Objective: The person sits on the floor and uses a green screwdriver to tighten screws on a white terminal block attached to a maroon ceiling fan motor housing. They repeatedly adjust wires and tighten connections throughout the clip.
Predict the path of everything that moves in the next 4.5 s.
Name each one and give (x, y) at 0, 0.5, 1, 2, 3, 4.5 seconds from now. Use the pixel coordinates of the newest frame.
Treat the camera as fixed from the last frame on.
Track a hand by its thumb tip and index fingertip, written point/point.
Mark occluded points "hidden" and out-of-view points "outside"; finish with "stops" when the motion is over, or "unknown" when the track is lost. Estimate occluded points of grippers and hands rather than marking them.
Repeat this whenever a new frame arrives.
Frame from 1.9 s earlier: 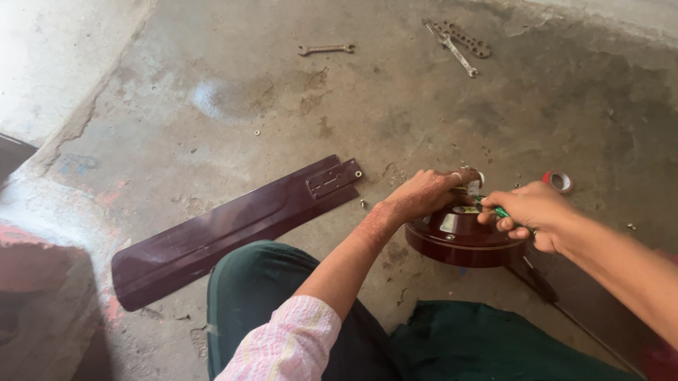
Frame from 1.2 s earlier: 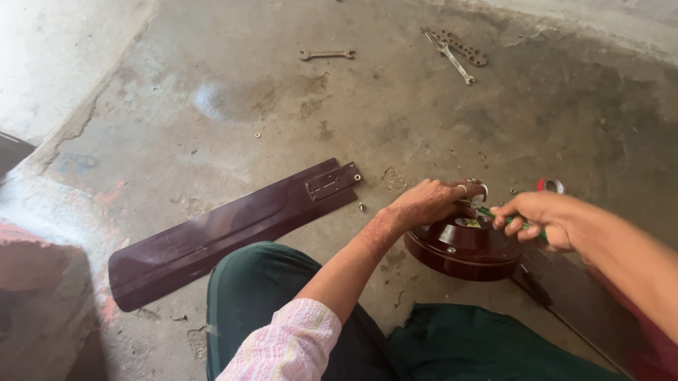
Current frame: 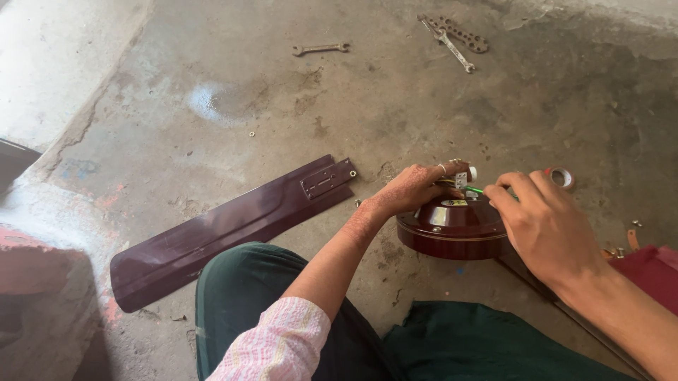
green screwdriver: (487, 193) (488, 193) (484, 192) (486, 195) (489, 220) (436, 196)
maroon fan motor housing with white terminal block: (453, 225) (454, 224) (452, 224) (453, 220) (445, 230) (432, 194)
left hand: (457, 190)/(469, 164) (456, 189)/(468, 163) (456, 189)/(468, 164) (457, 187)/(462, 163) (448, 198)/(463, 175) (424, 163)/(435, 153)
right hand: (502, 207)/(492, 191) (509, 208)/(492, 191) (510, 207)/(491, 186) (489, 190)/(491, 193) (487, 208)/(473, 224) (451, 219)/(448, 186)

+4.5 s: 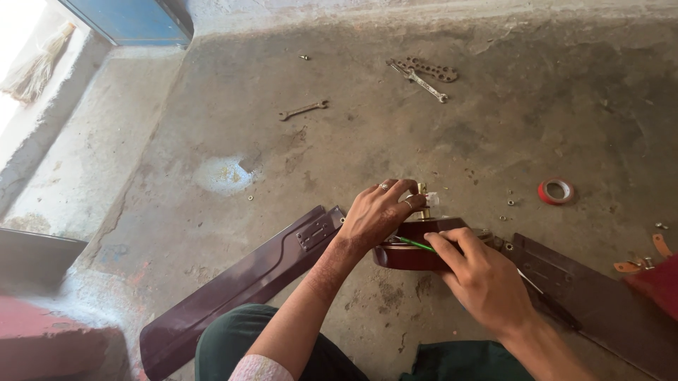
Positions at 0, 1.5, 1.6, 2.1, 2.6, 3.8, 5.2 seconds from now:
green screwdriver: (424, 247) (438, 248) (439, 248) (441, 250) (441, 252) (437, 255) (463, 210)
maroon fan motor housing with white terminal block: (422, 244) (423, 248) (424, 248) (425, 251) (426, 253) (422, 256) (436, 261)
left hand: (411, 212)/(421, 199) (416, 205)/(414, 199) (416, 204)/(415, 199) (414, 203)/(415, 196) (421, 202)/(415, 201) (431, 219)/(426, 188) (431, 229)/(436, 203)
right hand: (447, 270)/(432, 235) (452, 275)/(439, 237) (452, 276)/(437, 234) (455, 278)/(441, 240) (454, 281)/(439, 242) (454, 284)/(435, 241) (485, 221)/(454, 207)

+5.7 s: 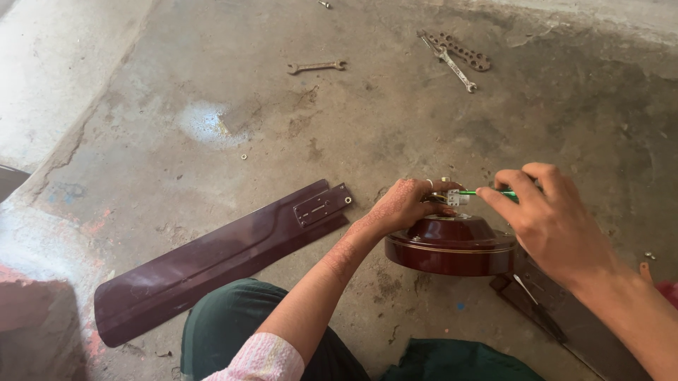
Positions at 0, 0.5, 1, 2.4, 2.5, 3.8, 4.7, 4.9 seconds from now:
green screwdriver: (498, 194) (496, 193) (489, 188) (472, 187) (469, 188) (530, 226) (504, 208) (509, 215)
maroon fan motor housing with white terminal block: (451, 244) (453, 245) (454, 245) (459, 242) (459, 242) (450, 238) (451, 205) (451, 210)
left hand: (452, 211)/(459, 186) (453, 210)/(463, 187) (454, 211)/(462, 186) (460, 206)/(462, 181) (461, 208)/(463, 181) (448, 207)/(451, 178) (447, 185)/(459, 158) (445, 191)/(450, 161)
right hand: (516, 205)/(486, 190) (512, 205)/(482, 188) (502, 197)/(477, 181) (485, 193)/(488, 190) (495, 191)/(488, 185) (515, 220)/(512, 228) (483, 211)/(493, 221) (483, 211)/(486, 222)

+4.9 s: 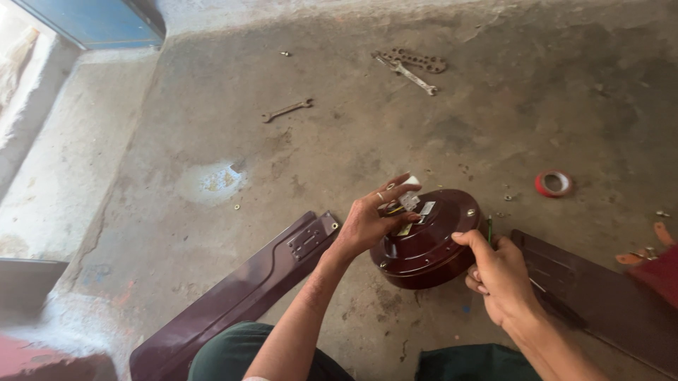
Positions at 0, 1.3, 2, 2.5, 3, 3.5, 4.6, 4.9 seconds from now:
green screwdriver: (490, 234) (537, 207) (530, 220) (522, 235) stops
maroon fan motor housing with white terminal block: (428, 238) (413, 244) (421, 268) (413, 281) (404, 278) stops
small metal screw: (506, 185) (506, 185) (487, 181) (419, 227) (407, 224) (402, 224) (396, 224) (390, 223)
left hand: (417, 220)/(417, 188) (401, 210)/(396, 192) (415, 232)/(418, 214) (412, 248)/(425, 210) (411, 246)/(420, 204) stops
right hand: (460, 235)/(469, 244) (539, 216)/(550, 203) (488, 183)/(496, 181) (428, 233)/(429, 224) (416, 229)/(418, 223) (415, 230)/(419, 221) (415, 229)/(414, 218) (413, 231)/(408, 221)

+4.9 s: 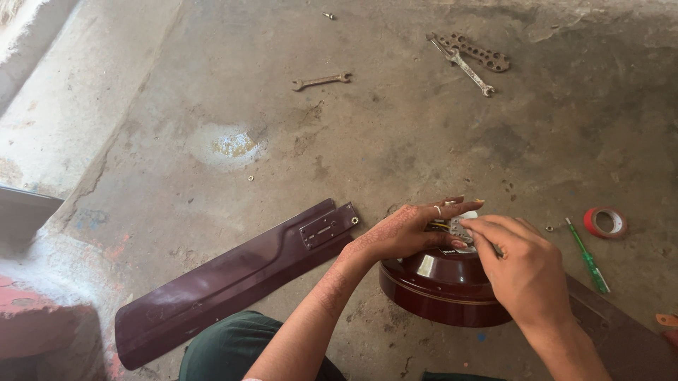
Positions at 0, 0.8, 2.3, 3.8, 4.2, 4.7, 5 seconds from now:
green screwdriver: (588, 257) hidden (519, 224) (521, 222) (504, 214) (521, 220) (513, 217)
maroon fan motor housing with white terminal block: (448, 283) (452, 267) (460, 274) (462, 273) (470, 271) (474, 268) (478, 271)
left hand: (460, 245)/(477, 203) (441, 222)/(453, 198) (458, 232)/(469, 203) (461, 230)/(473, 203) (479, 234)/(485, 203) (477, 228)/(491, 200) (483, 232)/(491, 203)
right hand: (473, 232)/(468, 219) (550, 227)/(548, 208) (524, 237)/(515, 221) (513, 240)/(509, 218) (510, 235)/(513, 214) (515, 244)/(529, 225) (525, 237)/(541, 233)

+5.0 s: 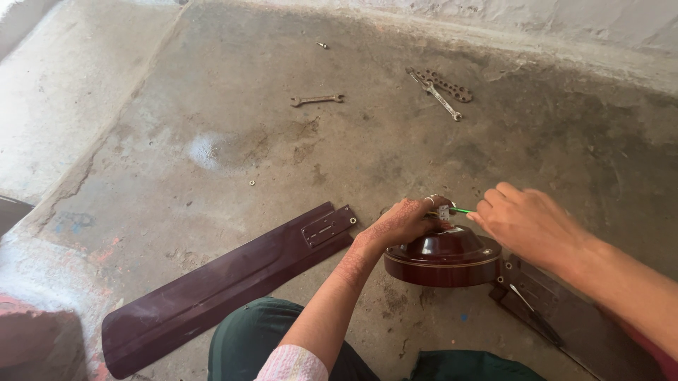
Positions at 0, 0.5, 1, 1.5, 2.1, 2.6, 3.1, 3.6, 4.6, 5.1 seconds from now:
right hand: (481, 220)/(491, 218) (493, 215)/(479, 204) (474, 212)/(486, 210) (485, 214)/(481, 204) (490, 206)/(480, 194) (470, 213)/(492, 212) (487, 208)/(488, 206) (470, 211)/(484, 200) (490, 204)/(487, 205) (472, 205)/(496, 216)

